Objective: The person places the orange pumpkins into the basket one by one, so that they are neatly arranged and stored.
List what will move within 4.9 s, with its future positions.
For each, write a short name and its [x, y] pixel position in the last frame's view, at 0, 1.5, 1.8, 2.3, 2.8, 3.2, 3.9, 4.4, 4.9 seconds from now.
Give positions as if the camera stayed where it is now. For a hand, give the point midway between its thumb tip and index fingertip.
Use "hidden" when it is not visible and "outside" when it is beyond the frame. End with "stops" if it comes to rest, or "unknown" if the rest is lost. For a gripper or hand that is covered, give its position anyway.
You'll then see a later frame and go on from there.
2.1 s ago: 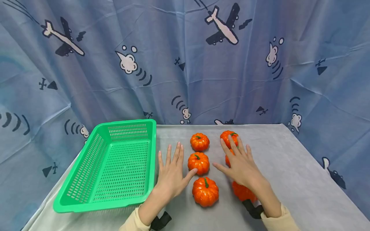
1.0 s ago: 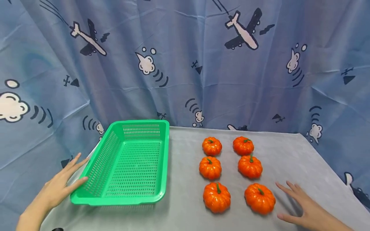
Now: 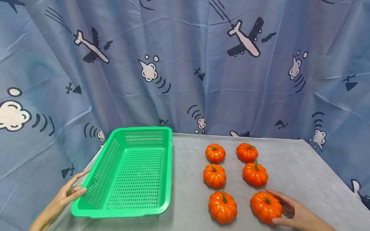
orange pumpkin: [267, 207] [296, 175] [300, 173] [279, 167] [259, 157] [249, 152] [234, 146] [219, 139] [205, 130]
right hand: [275, 201] [299, 170] [301, 167] [282, 162] [261, 154] [251, 149] [236, 142] [222, 135] [208, 127]

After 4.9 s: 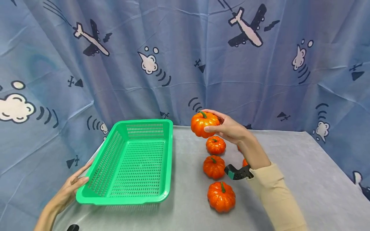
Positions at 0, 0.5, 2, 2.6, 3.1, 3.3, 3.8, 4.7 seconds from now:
orange pumpkin: [205, 124] [191, 119] [128, 121] [129, 129] [127, 140] [128, 141] [128, 142] [129, 144]
right hand: [208, 120] [194, 115] [133, 116] [134, 125] [132, 136] [133, 137] [135, 140] [136, 139]

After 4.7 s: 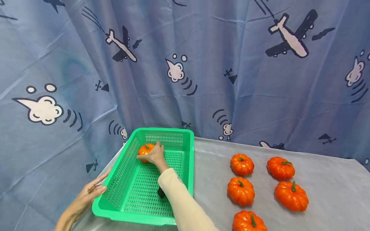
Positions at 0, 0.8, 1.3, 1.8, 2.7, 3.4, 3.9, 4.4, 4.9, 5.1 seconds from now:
right hand: [155, 147] [162, 133] [171, 122] [198, 146] [274, 171] [312, 197] [298, 218] [280, 219] [267, 219] [263, 221]

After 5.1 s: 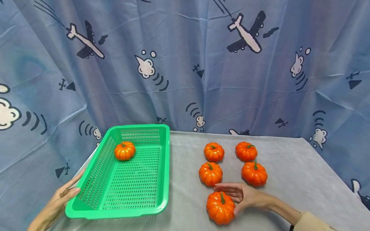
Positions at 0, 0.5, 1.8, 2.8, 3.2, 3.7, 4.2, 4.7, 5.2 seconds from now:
orange pumpkin: [221, 208] [221, 208] [216, 172] [190, 144] [177, 137] [159, 132] [141, 131] [117, 135] [112, 138]
right hand: [230, 197] [223, 201] [217, 168] [189, 140] [176, 134] [157, 128] [140, 127] [117, 131] [112, 133]

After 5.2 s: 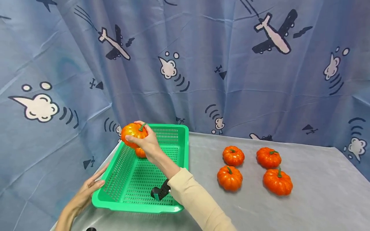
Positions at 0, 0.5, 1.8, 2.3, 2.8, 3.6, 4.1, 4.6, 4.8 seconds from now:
orange pumpkin: [135, 135] [129, 152] [132, 169] [137, 170] stops
right hand: [136, 131] [128, 150] [133, 168] [137, 171] [136, 171] [133, 168] [131, 149] [133, 141] [138, 142]

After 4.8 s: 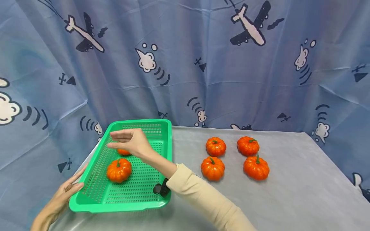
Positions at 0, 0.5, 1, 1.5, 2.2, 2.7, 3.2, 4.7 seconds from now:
right hand: [117, 140] [127, 153] [153, 189] [188, 212] [245, 199] [290, 187] [296, 174] [260, 164]

